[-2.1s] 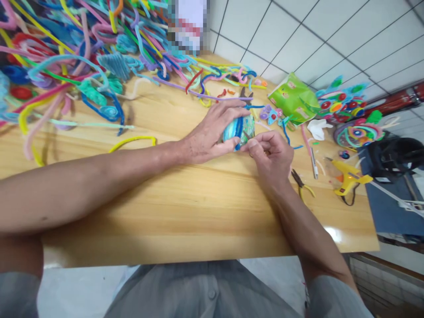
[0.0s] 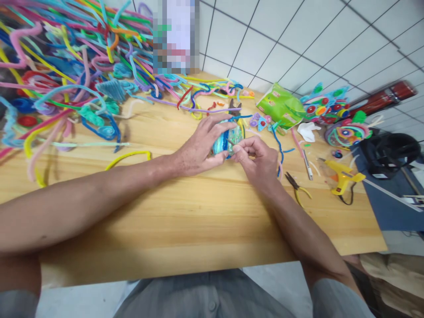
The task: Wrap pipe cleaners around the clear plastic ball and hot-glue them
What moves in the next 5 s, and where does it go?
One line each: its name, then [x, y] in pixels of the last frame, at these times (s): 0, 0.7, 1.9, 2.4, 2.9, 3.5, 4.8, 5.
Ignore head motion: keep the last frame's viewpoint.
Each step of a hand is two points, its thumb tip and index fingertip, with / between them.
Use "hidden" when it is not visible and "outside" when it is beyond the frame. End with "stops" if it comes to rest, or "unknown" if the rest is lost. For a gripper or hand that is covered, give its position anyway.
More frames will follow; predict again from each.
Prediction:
small metal scissors: [234, 148] [234, 148] [234, 148] [235, 148] [243, 146] hidden [279, 157] [279, 157]
left hand: [230, 157]/[239, 129] [228, 155]/[233, 130] [228, 154]/[233, 133] [228, 152]/[232, 137] [227, 151]/[228, 136] [227, 150]/[224, 131] [226, 147]/[230, 133] [226, 147]/[231, 133]
right hand: [233, 147]/[236, 152] [234, 147]/[236, 152] [233, 148]/[235, 153] [234, 148]/[235, 153] [243, 142]/[245, 148] [241, 147]/[247, 134] [228, 155]/[223, 137] [228, 154]/[222, 138]

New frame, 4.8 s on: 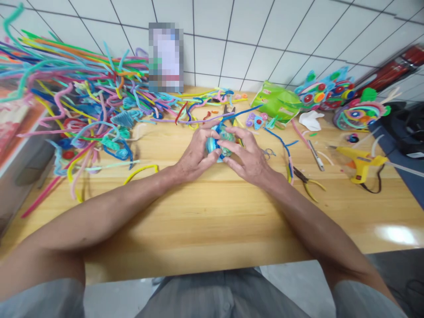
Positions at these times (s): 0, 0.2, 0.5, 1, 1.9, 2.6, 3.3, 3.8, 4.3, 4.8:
left hand: [220, 151]/[221, 138] [219, 151]/[222, 138] [224, 159]/[221, 137] [222, 155]/[223, 138] [223, 156]/[223, 138] [223, 156]/[224, 138] [224, 157]/[224, 140] [226, 162]/[224, 139] [224, 159]/[224, 139] [224, 156]/[224, 140]

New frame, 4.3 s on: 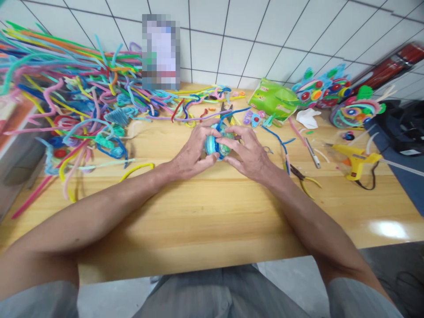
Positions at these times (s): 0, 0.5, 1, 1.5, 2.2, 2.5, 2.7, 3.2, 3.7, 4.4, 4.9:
left hand: [221, 157]/[221, 137] [220, 154]/[220, 138] [220, 151]/[220, 138] [218, 157]/[220, 143] [218, 162]/[221, 149] [218, 162]/[222, 149] [218, 162]/[223, 144] [219, 161]/[222, 143] [220, 160]/[223, 141] [218, 156]/[221, 145] [214, 153]/[221, 146]
right hand: [225, 154]/[214, 140] [225, 154]/[214, 141] [225, 154]/[214, 141] [225, 161]/[217, 146] [223, 155]/[218, 134] [223, 155]/[217, 133] [224, 155]/[217, 133] [222, 163]/[218, 132] [222, 160]/[219, 131] [221, 162]/[219, 133] [221, 164]/[217, 135]

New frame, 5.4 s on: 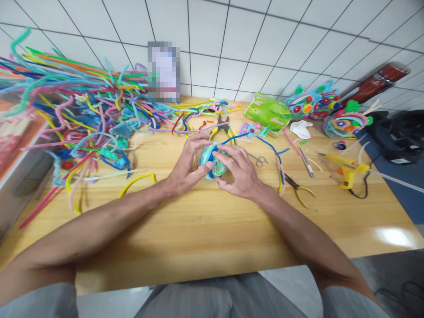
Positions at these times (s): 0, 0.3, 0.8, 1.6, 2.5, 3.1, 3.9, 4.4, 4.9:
left hand: [212, 165]/[214, 145] [214, 165]/[216, 144] [215, 165]/[217, 148] [216, 171]/[218, 151] [215, 173]/[219, 162] [216, 175]/[219, 162] [215, 168]/[217, 147] [214, 173]/[219, 149] [215, 175]/[219, 147]
right hand: [217, 176]/[209, 154] [217, 176]/[218, 147] [219, 176]/[216, 152] [220, 177]/[219, 152] [222, 175]/[220, 148] [214, 181]/[219, 148] [214, 181]/[214, 152] stops

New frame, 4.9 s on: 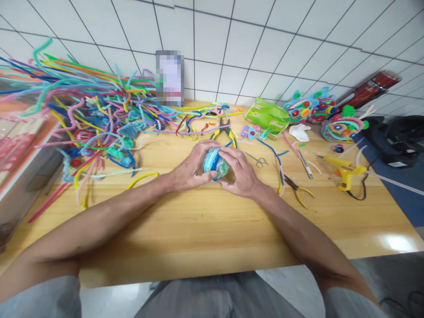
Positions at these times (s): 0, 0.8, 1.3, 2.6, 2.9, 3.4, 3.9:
left hand: [217, 174]/[221, 147] [219, 169]/[222, 147] [219, 170]/[222, 148] [215, 169]/[223, 150] [215, 169]/[221, 153] [215, 170]/[221, 158] [215, 171]/[220, 159]

